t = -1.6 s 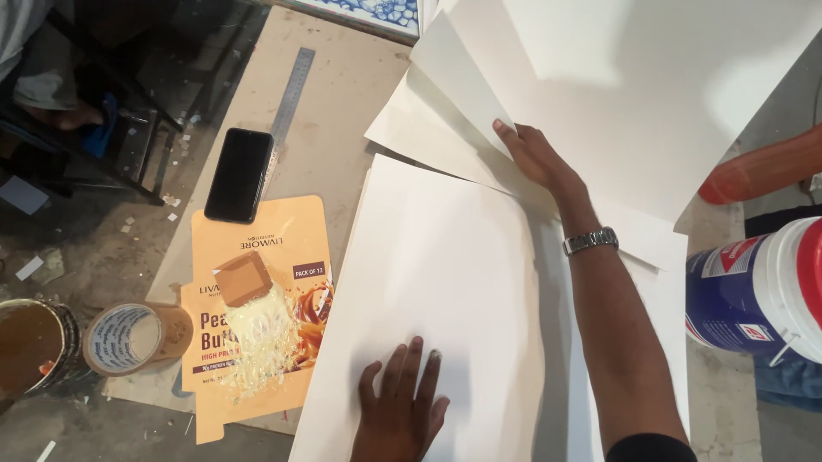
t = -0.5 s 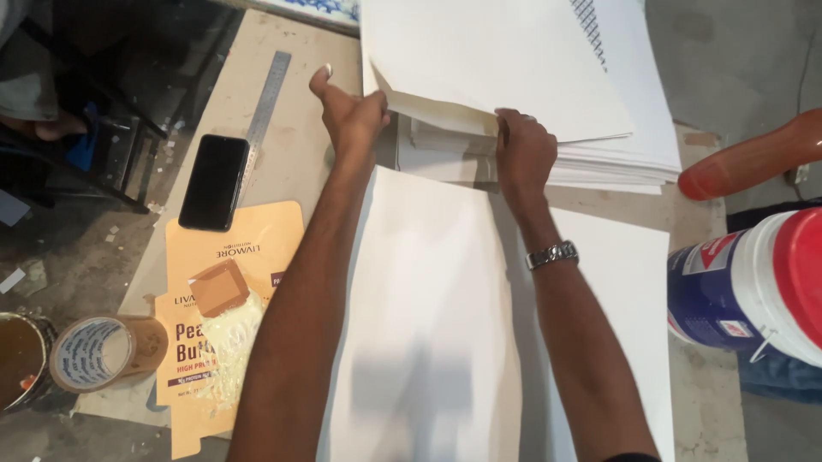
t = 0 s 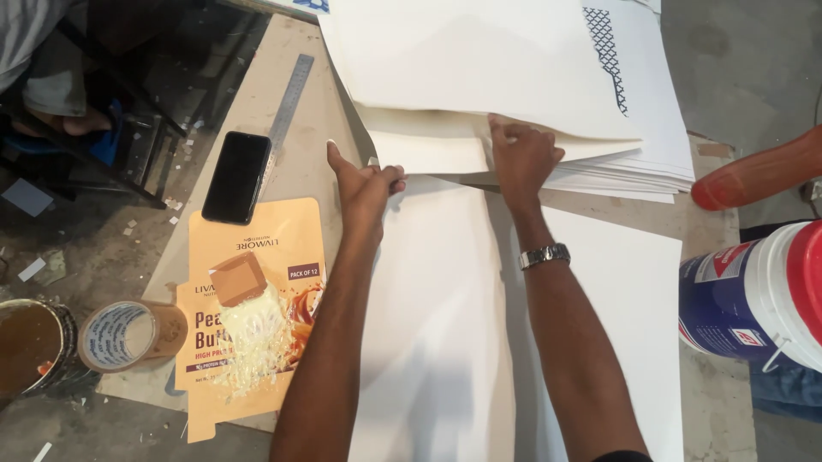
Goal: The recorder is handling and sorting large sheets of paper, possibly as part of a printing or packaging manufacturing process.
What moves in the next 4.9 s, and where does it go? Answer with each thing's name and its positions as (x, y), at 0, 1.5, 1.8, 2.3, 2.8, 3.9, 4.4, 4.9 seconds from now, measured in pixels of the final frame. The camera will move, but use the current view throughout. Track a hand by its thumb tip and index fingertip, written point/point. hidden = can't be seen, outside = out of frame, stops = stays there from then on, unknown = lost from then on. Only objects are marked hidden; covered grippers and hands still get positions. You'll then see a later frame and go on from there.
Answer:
large white printed paper sheet: (482, 58) (555, 114) stops
large white printed paper sheet: (430, 141) (490, 328) (488, 315) (489, 322) (489, 319) (489, 322) (491, 327) (520, 341)
left hand: (398, 172)/(329, 146) outside/(269, 386) outside/(297, 404) (285, 454)/(314, 395) (289, 451)/(315, 383) (310, 415)/(254, 377) (312, 417)/(260, 381) (314, 414)/(255, 374)
right hand: (491, 119)/(501, 139) (569, 287)/(611, 255) (598, 238)/(652, 224) (609, 231)/(650, 204) (628, 219)/(653, 214) (618, 224)/(632, 219) (597, 226)/(600, 209) (405, 274)/(416, 250)

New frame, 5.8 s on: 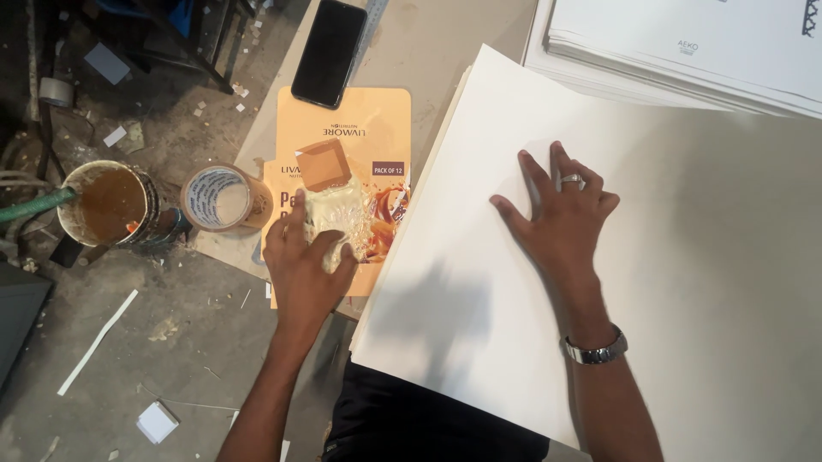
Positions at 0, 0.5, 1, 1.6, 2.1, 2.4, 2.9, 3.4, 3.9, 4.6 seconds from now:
large white printed paper sheet: (610, 276) (622, 281) (620, 271) (622, 268) (621, 272) (619, 271) (613, 272) (604, 287) (586, 287) (578, 292)
left hand: (345, 250)/(339, 234) (387, 188)/(401, 159) (462, 81)/(471, 55) (450, 84)/(461, 75) (449, 78)/(465, 62) (444, 74)/(463, 58) (439, 97)/(454, 88) (392, 226)/(413, 219) (345, 365)/(355, 360) (336, 376)/(334, 347)

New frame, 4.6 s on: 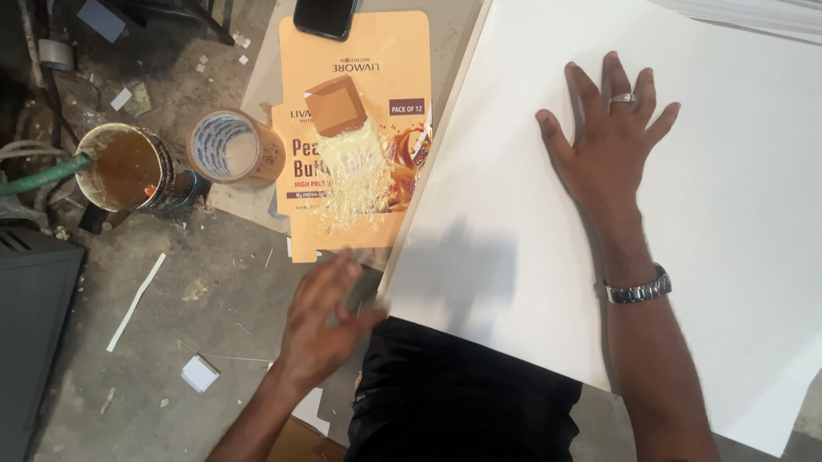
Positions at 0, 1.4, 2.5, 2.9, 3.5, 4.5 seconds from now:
large white printed paper sheet: (629, 212) (666, 187) (675, 192) (651, 195) (689, 200) (678, 201)
left hand: (375, 310)/(371, 281) outside (420, 181)/(424, 131) (380, 319)/(394, 306) (474, 355)/(507, 293) (470, 310)/(496, 262)
right hand: (541, 118)/(573, 71) (527, 106)/(565, 42) (529, 103)/(566, 42) (537, 101)/(573, 45) (548, 96)/(586, 46) (551, 358)/(534, 261)

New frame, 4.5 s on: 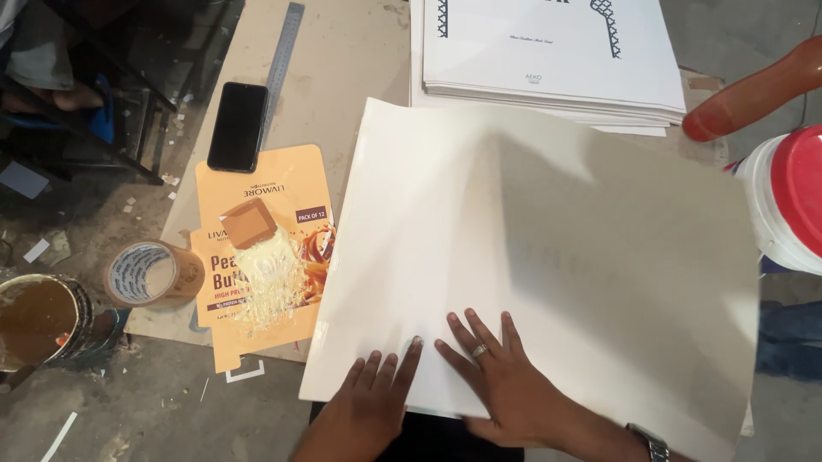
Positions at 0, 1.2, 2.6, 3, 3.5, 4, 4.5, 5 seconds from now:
large white printed paper sheet: (533, 276) (546, 68) (532, 100) stops
large white printed paper sheet: hidden (485, 272) (485, 272) (523, 279) (522, 264) (519, 272) (515, 278) (507, 278)
left hand: (394, 398)/(409, 348) (450, 406)/(440, 367) (458, 398)/(452, 356) (438, 386)/(464, 339) (268, 308)/(246, 277) (279, 291)/(260, 263) (261, 325)/(259, 311) (250, 307)/(266, 281)
right hand: (469, 431)/(439, 340) (468, 100)/(484, 80) (468, 100)/(472, 89) (429, 219)/(435, 194) (425, 222)/(436, 181) (426, 219)/(439, 182) (427, 219)/(454, 180) (423, 218)/(450, 176)

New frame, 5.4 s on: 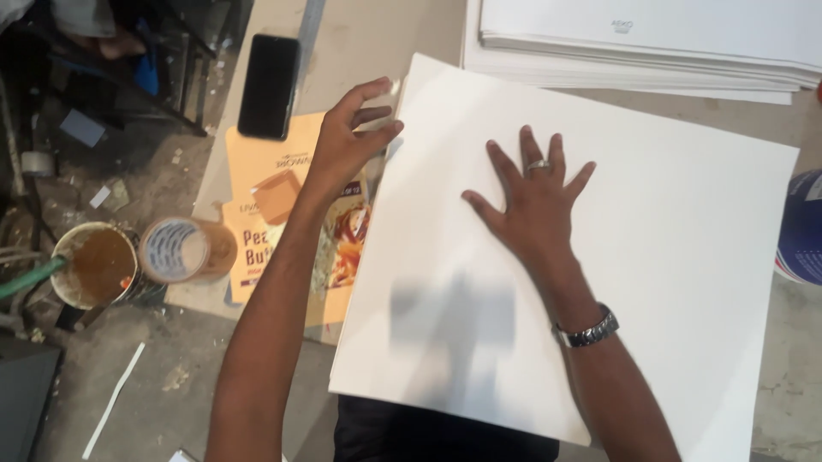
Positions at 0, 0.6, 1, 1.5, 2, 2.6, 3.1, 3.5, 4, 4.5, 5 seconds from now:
large white printed paper sheet: (565, 269) (560, 260) (561, 254) (575, 255) (571, 255) (573, 257) (570, 257) (572, 259) (578, 255) (570, 263) (559, 278)
left hand: (400, 129)/(390, 86) (399, 125)/(388, 82) (400, 108)/(397, 67) (402, 90)/(408, 59) (401, 86)/(406, 50) (401, 85)/(408, 67) (393, 78)/(407, 56) (395, 80)/(409, 64) (374, 158)/(391, 148) (346, 300)/(354, 296) (318, 381)/(329, 385)

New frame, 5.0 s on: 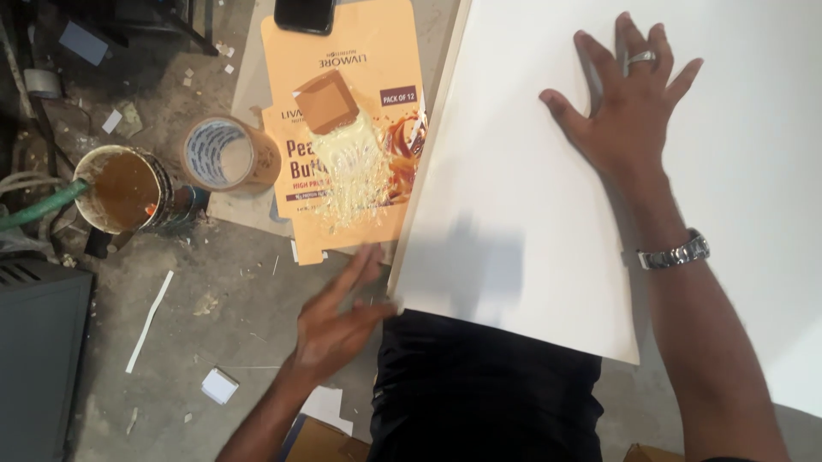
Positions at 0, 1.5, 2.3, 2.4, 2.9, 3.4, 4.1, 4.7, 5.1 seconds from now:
large white printed paper sheet: (636, 193) (653, 182) (649, 172) (652, 174) (647, 176) (629, 191) (649, 179) (672, 183) outside
left hand: (381, 301)/(394, 303) outside outside outside (424, 166)/(424, 162) (378, 333)/(401, 336) (458, 350)/(468, 302) (507, 333)/(542, 286) (587, 403)/(584, 361)
right hand: (544, 101)/(581, 43) (531, 118)/(567, 57) (533, 121)/(571, 59) (532, 122)/(570, 61) (534, 117)/(569, 57) (544, 114)/(583, 57) (550, 115)/(565, 89) (547, 386)/(542, 276) (707, 162)/(708, 137)

